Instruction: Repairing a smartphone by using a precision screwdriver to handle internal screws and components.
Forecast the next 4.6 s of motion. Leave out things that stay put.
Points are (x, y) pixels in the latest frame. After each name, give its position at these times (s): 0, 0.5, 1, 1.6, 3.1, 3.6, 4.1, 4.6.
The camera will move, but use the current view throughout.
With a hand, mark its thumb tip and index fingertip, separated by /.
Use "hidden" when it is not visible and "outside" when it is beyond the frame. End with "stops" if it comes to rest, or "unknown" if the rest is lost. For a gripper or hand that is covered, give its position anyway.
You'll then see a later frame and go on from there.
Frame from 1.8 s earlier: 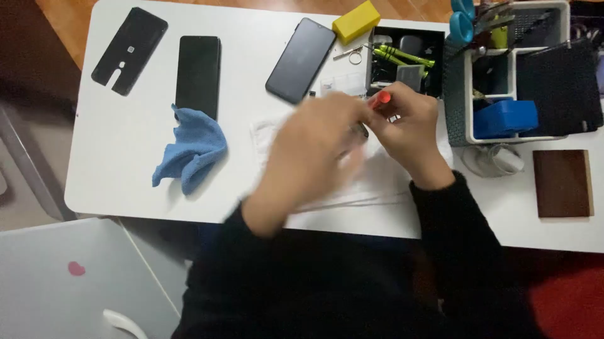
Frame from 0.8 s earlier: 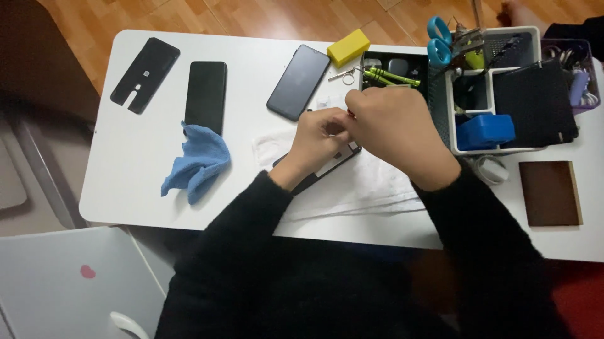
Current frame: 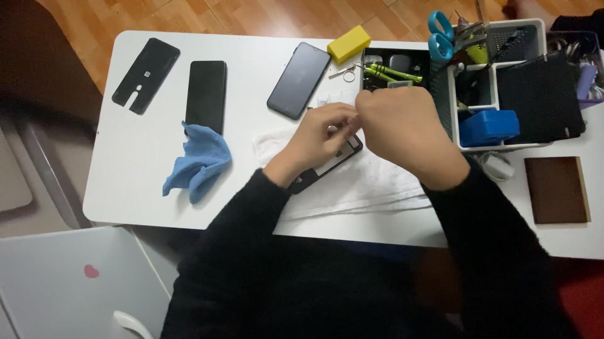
red precision screwdriver: hidden hidden (379, 117) (388, 114) (379, 120) (369, 125) (362, 119) (361, 120)
left hand: (353, 126)/(362, 125) (345, 128)/(355, 126) (337, 135)/(345, 131) (340, 144)/(345, 133) (341, 131)/(342, 129) (342, 132)/(344, 128) (354, 138)/(359, 114) (369, 124)/(358, 118)
right hand: (375, 114)/(376, 122) (354, 121)/(357, 114) (374, 109)/(371, 120) (388, 101)/(379, 115) (374, 113)/(369, 120) (351, 128)/(358, 128) (344, 123)/(354, 133) (349, 125)/(352, 134)

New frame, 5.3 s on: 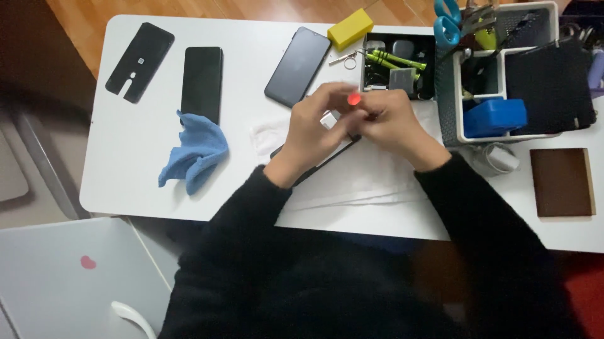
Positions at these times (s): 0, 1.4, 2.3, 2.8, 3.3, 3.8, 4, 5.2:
red precision screwdriver: (354, 101) hidden hidden hidden hidden hidden (356, 118) (361, 97)
left hand: (362, 112)/(358, 88) (361, 122)/(374, 119) (353, 120)/(359, 116) (354, 125)/(362, 119) (354, 127)/(362, 122) (356, 126)/(361, 114) (350, 117)/(357, 109) (329, 108)/(336, 95)
right hand: (345, 113)/(349, 122) (373, 108)/(372, 111) (354, 111)/(367, 107) (356, 113)/(364, 108) (365, 113)/(370, 116) (360, 108)/(375, 110) (362, 105)/(377, 111) (366, 89)/(383, 94)

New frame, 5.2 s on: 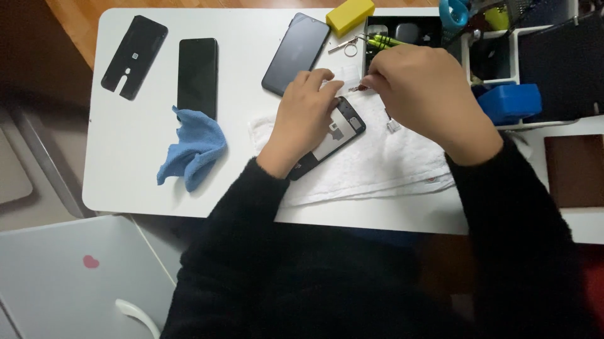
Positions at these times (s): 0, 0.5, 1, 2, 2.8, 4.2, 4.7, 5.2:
red precision screwdriver: (363, 87) (359, 84) (361, 84) (357, 85) (359, 84) (354, 107) stops
left hand: (330, 99)/(337, 85) (317, 108)/(338, 87) (319, 113)/(338, 87) (321, 109)/(338, 87) (319, 109)/(338, 86) (324, 106)/(340, 99) (340, 112)/(346, 104) (342, 113)/(341, 109)
right hand: (368, 78)/(386, 83) (363, 72)/(385, 84) (364, 70)/(379, 77) (360, 74)/(379, 84) (363, 73)/(381, 82) (358, 99)/(375, 102) (355, 97)/(374, 102) (361, 96)/(380, 102)

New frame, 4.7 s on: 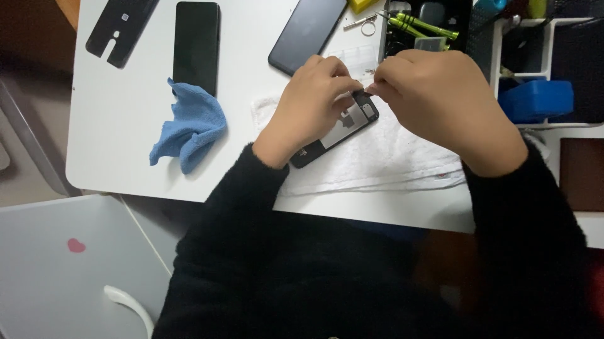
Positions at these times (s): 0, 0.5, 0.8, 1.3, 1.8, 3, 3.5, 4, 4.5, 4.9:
red precision screwdriver: (370, 93) (369, 93) (373, 89) (404, 71) (419, 70) (411, 77) (378, 87) (371, 88) stops
left hand: (353, 97)/(360, 90) (355, 99)/(354, 95) (357, 95)/(356, 96) (371, 87)/(371, 85) (374, 89)/(376, 82) (376, 91)/(376, 89) (372, 96)/(367, 95) (346, 103)/(351, 78) (345, 103)/(349, 87) (346, 101)/(350, 87)
right hand: (373, 83)/(393, 90) (380, 82)/(400, 90) (381, 78)/(408, 90) (404, 64)/(419, 65) (415, 61)/(425, 62) (409, 67)/(431, 69) (384, 72)/(401, 78) (375, 72)/(397, 82) (374, 72)/(398, 89) (376, 70)/(403, 89)

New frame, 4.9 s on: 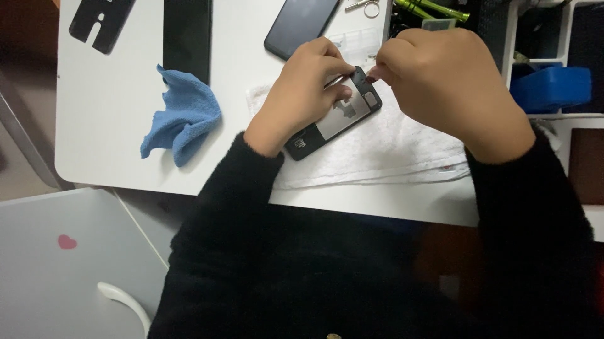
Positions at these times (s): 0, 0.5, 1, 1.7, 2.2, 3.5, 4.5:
red precision screwdriver: (373, 79) (374, 78) (371, 79) (371, 82) (368, 88) (373, 79) (390, 68)
left hand: (347, 90)/(352, 75) (348, 90)/(351, 73) (346, 91)/(351, 78) (355, 96)/(353, 81) (355, 99)/(352, 78) (355, 96)/(356, 81) (370, 87)/(363, 84)
right hand: (380, 57)/(409, 78) (379, 58)/(405, 75) (377, 62)/(402, 74) (379, 66)/(401, 80) (369, 74)/(399, 84) (381, 58)/(402, 76) (397, 48)/(413, 57)

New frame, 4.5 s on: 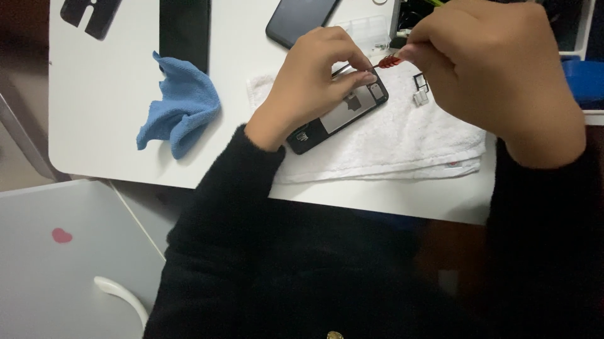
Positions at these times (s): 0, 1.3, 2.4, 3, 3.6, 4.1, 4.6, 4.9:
red precision screwdriver: (398, 58) (394, 58) (380, 69) (378, 70) (385, 56) (381, 49) (377, 43) hidden
left hand: (376, 78)/(369, 76) (376, 73)/(369, 72) (361, 96)/(357, 65) (361, 95)/(358, 65) (368, 64)/(378, 63) (363, 74)/(375, 81) (361, 70)/(373, 77) (383, 80)/(373, 80)
right hand: (406, 37)/(423, 48) (398, 32)/(418, 47) (387, 47)/(407, 58) (385, 46)/(409, 62) (377, 60)/(381, 31) (361, 38)/(396, 40) (355, 43)/(388, 41) (354, 38)/(395, 50)

